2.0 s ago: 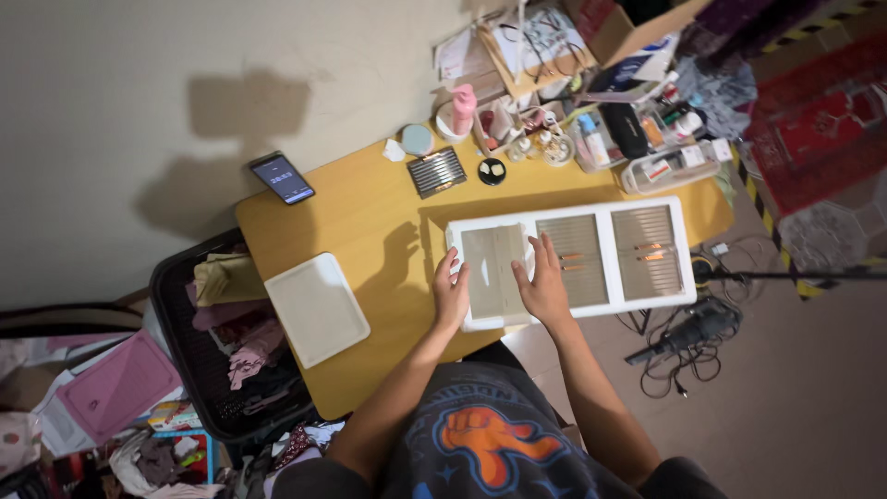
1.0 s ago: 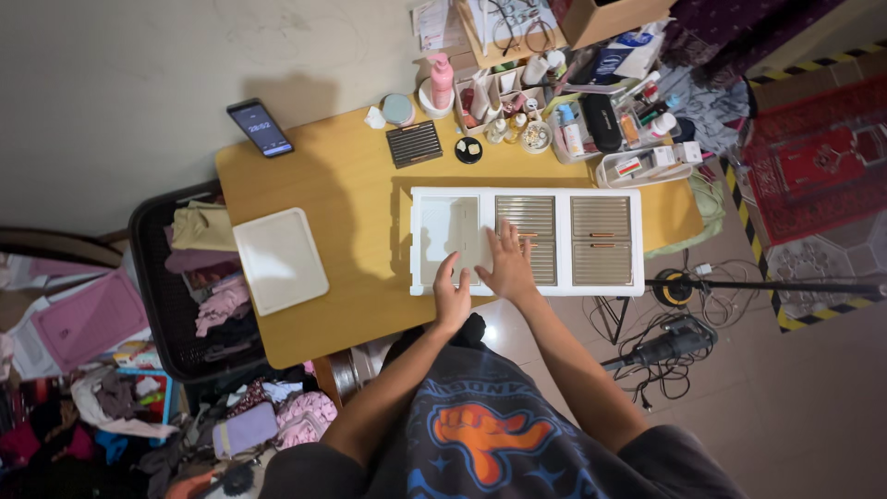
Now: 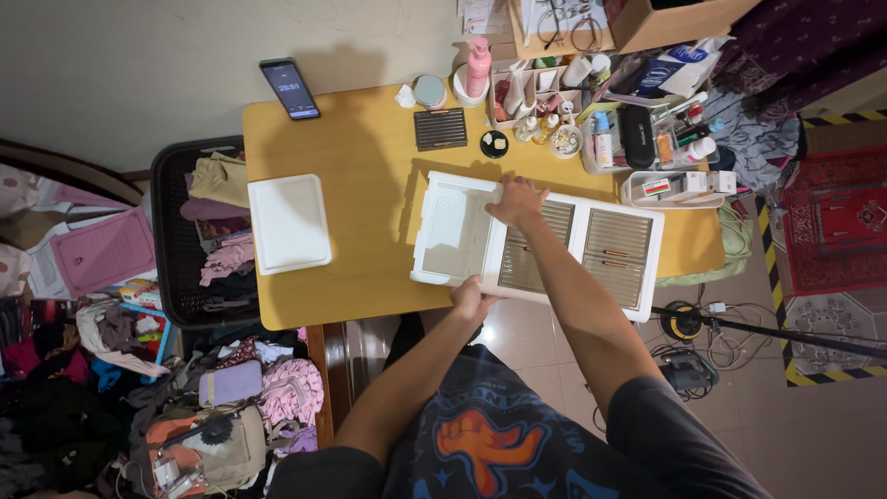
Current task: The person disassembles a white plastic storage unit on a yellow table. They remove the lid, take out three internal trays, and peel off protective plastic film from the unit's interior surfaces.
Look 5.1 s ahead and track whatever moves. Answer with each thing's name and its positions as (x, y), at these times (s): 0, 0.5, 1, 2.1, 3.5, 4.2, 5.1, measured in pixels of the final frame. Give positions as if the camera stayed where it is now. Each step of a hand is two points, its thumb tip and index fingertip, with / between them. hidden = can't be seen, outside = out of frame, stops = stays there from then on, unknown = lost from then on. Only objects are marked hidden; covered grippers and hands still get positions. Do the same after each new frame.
white plastic storage unit: (538, 245) (541, 234) (566, 225) (581, 197) (588, 171) (578, 173) (605, 180)
left hand: (479, 272)/(476, 268) (483, 258)/(472, 246) (513, 242)/(507, 226) (522, 212)/(517, 178) (500, 212)/(498, 190) (493, 218)/(492, 195) (498, 224)/(508, 174)
right hand: (488, 211)/(503, 180) (542, 197)/(569, 170) (607, 201)/(647, 185) (634, 206)/(650, 198) (592, 241)/(621, 233) (584, 250)/(617, 238) (558, 281)/(584, 270)

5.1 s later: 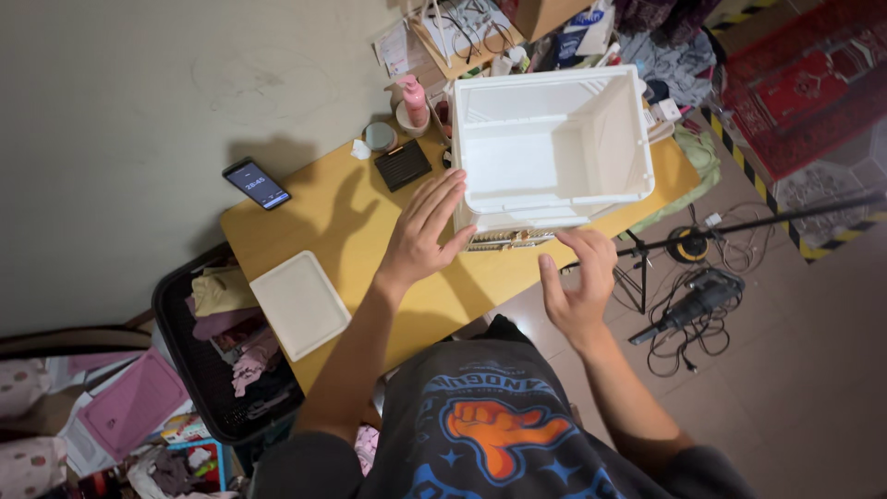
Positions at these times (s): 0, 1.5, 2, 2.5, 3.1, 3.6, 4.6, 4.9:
white plastic storage unit: (545, 155) (528, 143) (528, 143) (523, 143) (523, 141) (523, 148) (534, 144) (541, 145)
left hand: (473, 227)/(463, 182) (463, 227)/(452, 201) (462, 224)/(450, 198) (460, 224)/(451, 194) (456, 221)/(442, 196) (458, 227)/(443, 204) (545, 238)/(538, 210) (584, 228)/(583, 191)
right hand: (543, 254)/(560, 235) (465, 228)/(459, 220) (469, 226)/(456, 217) (460, 226)/(453, 215) (459, 223)/(449, 218) (461, 232)/(455, 224) (605, 212)/(614, 188) (642, 200)/(641, 176)

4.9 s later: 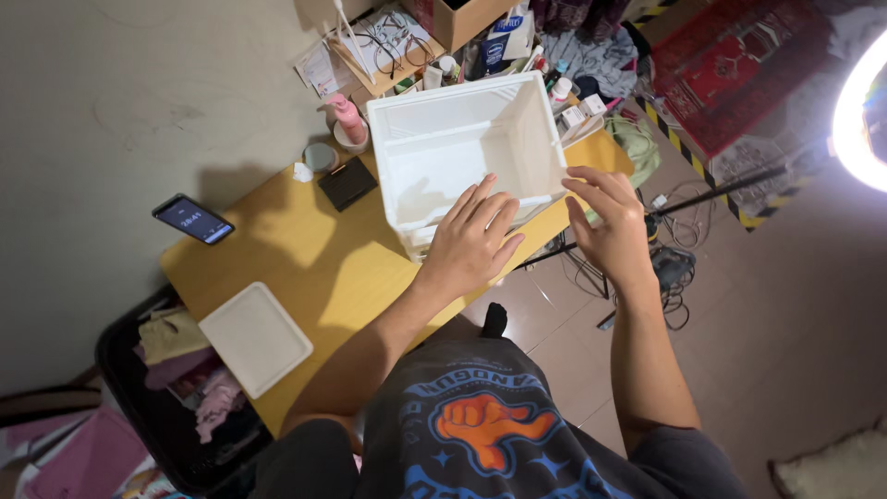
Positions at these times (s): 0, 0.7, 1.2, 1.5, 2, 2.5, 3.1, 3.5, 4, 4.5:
left hand: (519, 238)/(513, 203) (538, 209)/(543, 196) (544, 205)/(544, 197) (550, 202)/(552, 186) (544, 206)/(550, 193) (548, 206)/(550, 200) (550, 212)/(548, 208) (491, 234)/(480, 213) (372, 230)/(359, 203) (390, 232)/(383, 199)
right hand: (571, 204)/(565, 182) (562, 197)/(556, 177) (561, 199)/(549, 175) (557, 202)/(551, 182) (555, 207)/(559, 184) (558, 208)/(561, 189) (562, 216)/(564, 192) (558, 214)/(574, 179) (437, 279)/(432, 256) (404, 259)/(400, 253)

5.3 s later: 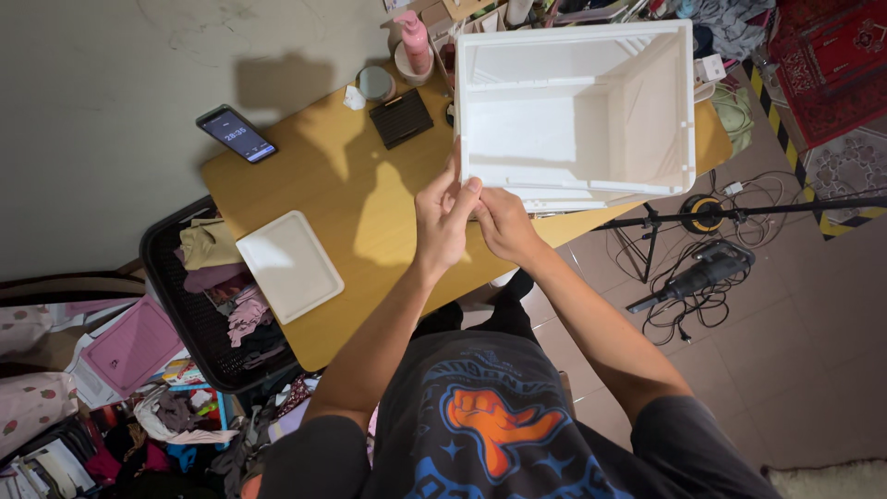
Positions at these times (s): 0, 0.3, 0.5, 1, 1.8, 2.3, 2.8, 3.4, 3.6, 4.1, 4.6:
white plastic storage unit: (571, 118) (566, 124) (562, 121) (548, 115) (541, 109) (529, 112) (549, 122) (547, 124) (548, 125) (552, 126) (555, 122)
left hand: (474, 183)/(466, 143) (475, 181)/(469, 143) (462, 199)/(432, 172) (605, 220)/(606, 187) (611, 188)/(615, 177) (607, 189)/(604, 183) (568, 184)/(569, 153) (534, 171)/(506, 127) (528, 165)/(501, 125) (526, 168)/(506, 130) (531, 204)/(525, 168)
right hand: (472, 202)/(465, 199) (471, 209)/(465, 198) (493, 217)/(494, 191) (684, 190)/(682, 185) (662, 147)/(662, 119) (676, 169)/(705, 142) (585, 181)/(579, 143) (551, 125)/(550, 98) (548, 131)/(548, 103) (548, 149)/(545, 124) (545, 185)/(549, 155)

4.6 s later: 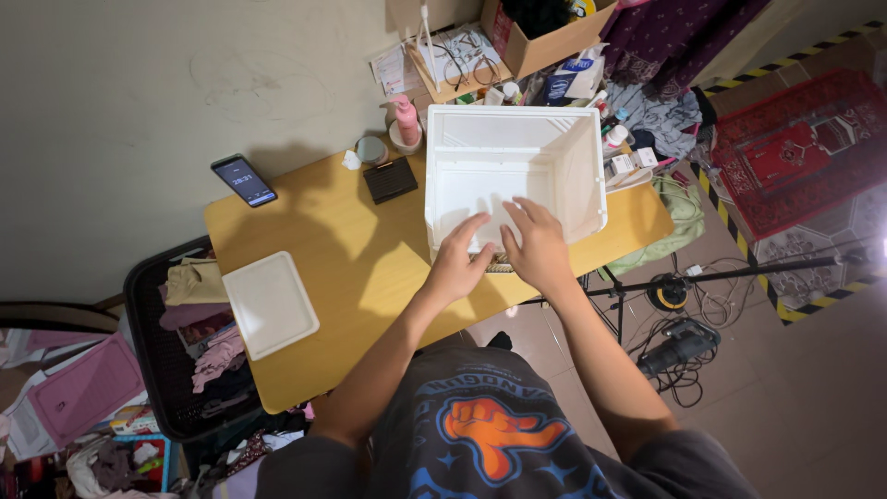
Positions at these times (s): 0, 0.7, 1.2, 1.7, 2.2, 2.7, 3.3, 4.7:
white plastic storage unit: (513, 183) (513, 183) (501, 192) (498, 189) (501, 195) (504, 196) (535, 194) (533, 183)
left hand: (493, 244)/(488, 215) (545, 169)/(558, 134) (573, 137)/(586, 115) (574, 118)/(576, 93) (391, 158)/(404, 131) (428, 164)/(432, 138) (454, 213)/(432, 180) (441, 221)/(447, 174)
right hand: (505, 229)/(507, 204) (618, 186)/(620, 176) (609, 151)/(613, 137) (587, 154)/(589, 133) (626, 202)/(607, 185) (580, 232)/(594, 207) (627, 193)/(621, 180) (439, 205)/(440, 199)

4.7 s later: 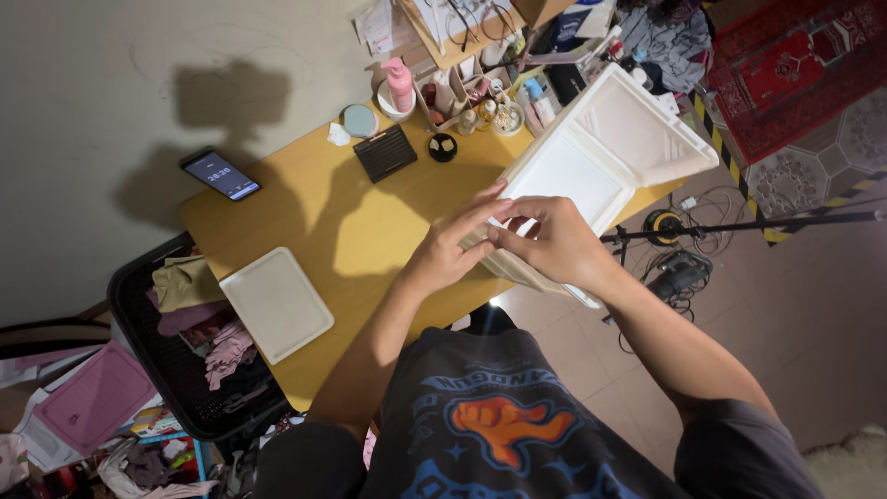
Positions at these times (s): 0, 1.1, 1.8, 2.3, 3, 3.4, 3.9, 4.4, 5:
left hand: (493, 244)/(504, 198) (480, 245)/(486, 205) (483, 239)/(482, 219) stops
right hand: (495, 233)/(490, 220) (491, 258)/(479, 237) (506, 254)/(490, 251) (510, 258)/(485, 245) (509, 254)/(493, 253) (508, 251)/(489, 249) (509, 244)/(490, 242) (499, 247)/(483, 243) (505, 238)/(499, 243)

